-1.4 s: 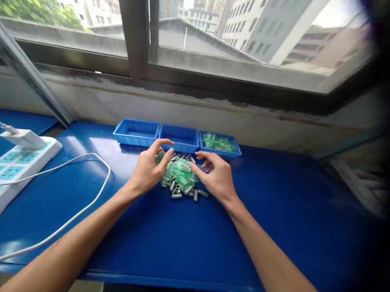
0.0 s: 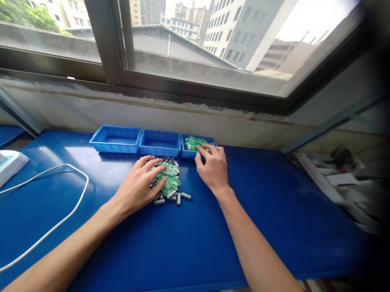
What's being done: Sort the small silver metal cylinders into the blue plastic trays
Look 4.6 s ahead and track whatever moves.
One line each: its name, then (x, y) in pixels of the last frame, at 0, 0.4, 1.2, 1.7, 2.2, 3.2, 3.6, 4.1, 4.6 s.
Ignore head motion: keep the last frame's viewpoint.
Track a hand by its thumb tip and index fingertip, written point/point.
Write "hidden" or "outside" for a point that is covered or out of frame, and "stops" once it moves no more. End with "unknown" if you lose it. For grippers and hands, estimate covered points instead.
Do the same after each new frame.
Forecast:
small green plastic bag: (170, 170) (170, 170) (169, 168) (168, 164) (199, 144) (197, 144) (197, 144) (197, 144) hidden
small green plastic bag: (170, 183) (170, 183) (170, 183) (170, 183) (170, 183) (169, 165) (168, 165) (167, 163) (199, 143)
left hand: (165, 178)/(168, 168) (166, 180)/(168, 168) (167, 179)/(170, 162) (167, 170)/(162, 175) (172, 187)/(172, 176) (165, 171)/(163, 150) (167, 171)/(165, 170) (164, 165)/(153, 176) (162, 170)/(168, 163)
right hand: (200, 153)/(197, 146) (183, 169)/(174, 158) (178, 166)/(172, 163) (172, 169)/(173, 160) (208, 148)/(204, 144) (171, 173)/(172, 153) (169, 172)/(173, 168) (172, 169)/(172, 165) (205, 149)/(203, 145)

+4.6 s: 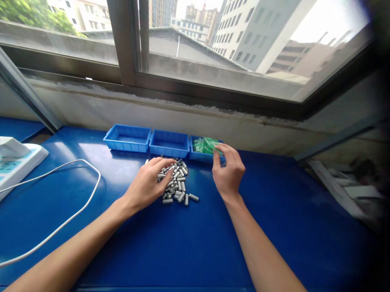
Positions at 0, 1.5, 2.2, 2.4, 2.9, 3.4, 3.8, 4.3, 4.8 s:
small silver metal cylinder: hidden hidden hidden hidden hidden hidden hidden (191, 168) (191, 160)
left hand: (172, 171)/(177, 164) (160, 170)/(168, 168) (163, 172)/(169, 168) (163, 170)/(169, 165) (176, 200)/(182, 167) (168, 177)/(173, 162) (165, 172)/(169, 163) (164, 172)/(169, 163) (165, 171)/(172, 162)
right hand: (215, 152)/(212, 148) (183, 174)/(182, 168) (182, 170)/(184, 165) (185, 201)/(196, 186) (179, 188)/(184, 184) (189, 170)/(186, 171) (192, 172)/(186, 166) (191, 173)/(185, 166) (194, 157)/(194, 158)

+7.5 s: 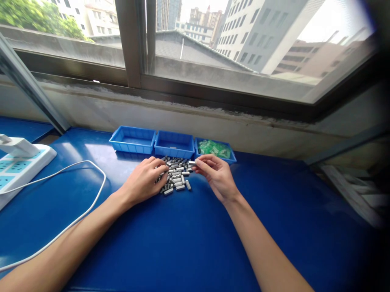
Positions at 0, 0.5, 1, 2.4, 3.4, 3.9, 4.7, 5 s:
small silver metal cylinder: (192, 163) (191, 158) (182, 146) stops
small silver metal cylinder: hidden hidden hidden hidden (165, 165) (178, 170) (173, 147) (165, 145)
left hand: (168, 174)/(170, 173) (168, 174)/(169, 174) (168, 174)/(169, 173) (167, 169)/(164, 171) (168, 167)/(165, 165) (177, 174)/(176, 170) (169, 144)/(172, 140) (166, 163)/(171, 161)
right hand: (197, 162)/(198, 160) (194, 156)/(196, 156) (195, 153)/(196, 146) (192, 172)/(188, 173) (191, 173)/(187, 172) (183, 174)/(180, 172) (193, 170)/(189, 168) (190, 176)/(187, 173)

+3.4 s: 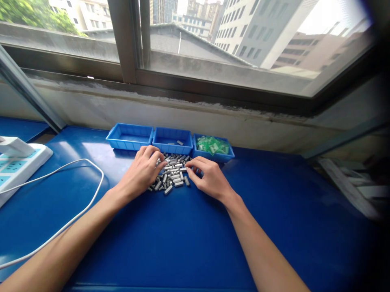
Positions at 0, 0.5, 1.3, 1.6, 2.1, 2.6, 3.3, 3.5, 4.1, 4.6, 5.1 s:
small silver metal cylinder: (163, 161) (177, 167) (171, 144) (163, 141) stops
small silver metal cylinder: hidden hidden hidden hidden (185, 167) (177, 168) (176, 167) (182, 147) (172, 138) stops
left hand: (166, 163)/(164, 162) (175, 171)/(174, 166) (167, 141)/(170, 137) (164, 159)/(169, 158) (167, 167)/(172, 163) (174, 172)/(176, 167) (174, 172)/(173, 168) (162, 162)/(163, 163) (145, 169)/(150, 168) (146, 172)/(150, 168) (145, 171)/(150, 162)
right hand: (190, 169)/(186, 169) (182, 170)/(178, 169) (191, 166)/(187, 165) (188, 172)/(186, 169) (188, 168)/(187, 168) (181, 169)/(180, 167) (180, 168)/(179, 167) (184, 147)/(185, 148) (184, 146)/(184, 142) (188, 150)/(187, 146) (187, 150)/(185, 148)

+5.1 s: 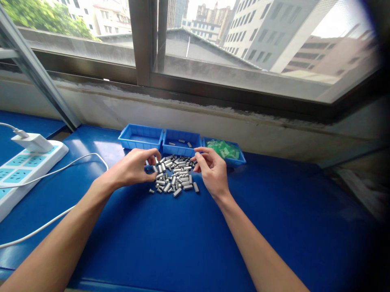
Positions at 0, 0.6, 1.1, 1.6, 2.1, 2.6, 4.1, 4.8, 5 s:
small silver metal cylinder: (155, 168) (176, 164) (177, 163) (193, 144) hidden hidden hidden hidden hidden
small silver metal cylinder: hidden hidden hidden hidden (151, 162) (166, 157) hidden hidden hidden
left hand: (154, 172)/(159, 163) (174, 171)/(178, 156) (177, 167)/(177, 158) (156, 156)/(158, 155) (154, 163)/(154, 163) (168, 160)/(164, 157) (161, 178)/(161, 176) (159, 176)/(161, 175) (156, 174)/(159, 172)
right hand: (197, 153)/(195, 151) (178, 164)/(180, 164) (179, 164)/(180, 165) (194, 143)/(195, 145) (197, 153)/(195, 151) (191, 156)/(189, 154) (196, 148)/(194, 146) (197, 153)/(196, 148) (197, 153)/(195, 149)

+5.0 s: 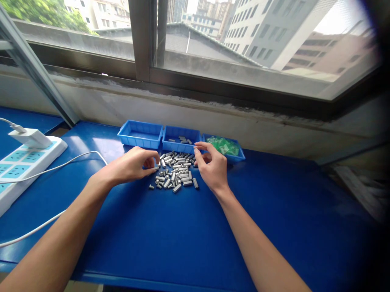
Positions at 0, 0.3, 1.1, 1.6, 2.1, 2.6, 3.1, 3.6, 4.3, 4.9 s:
small silver metal cylinder: (157, 166) (160, 158) (176, 158) hidden hidden hidden hidden hidden hidden hidden
small silver metal cylinder: hidden hidden hidden hidden hidden (157, 161) (166, 156) (176, 160) (191, 144) hidden
left hand: (156, 170)/(159, 168) (160, 162)/(160, 156) (171, 162)/(169, 157) (164, 166)/(165, 165) (160, 167)/(163, 164) (158, 165)/(164, 156) (166, 159)/(169, 149) (177, 165)/(175, 148) (162, 161)/(167, 158) (157, 158)/(161, 152)
right hand: (197, 150)/(195, 145) (190, 153)/(187, 151) (179, 158)/(179, 157) (202, 144)/(202, 144) (206, 143)/(202, 146) (199, 145)/(194, 152) (188, 153)/(184, 155) (179, 160)/(178, 162) (193, 144)/(194, 146) (196, 146)/(195, 142)

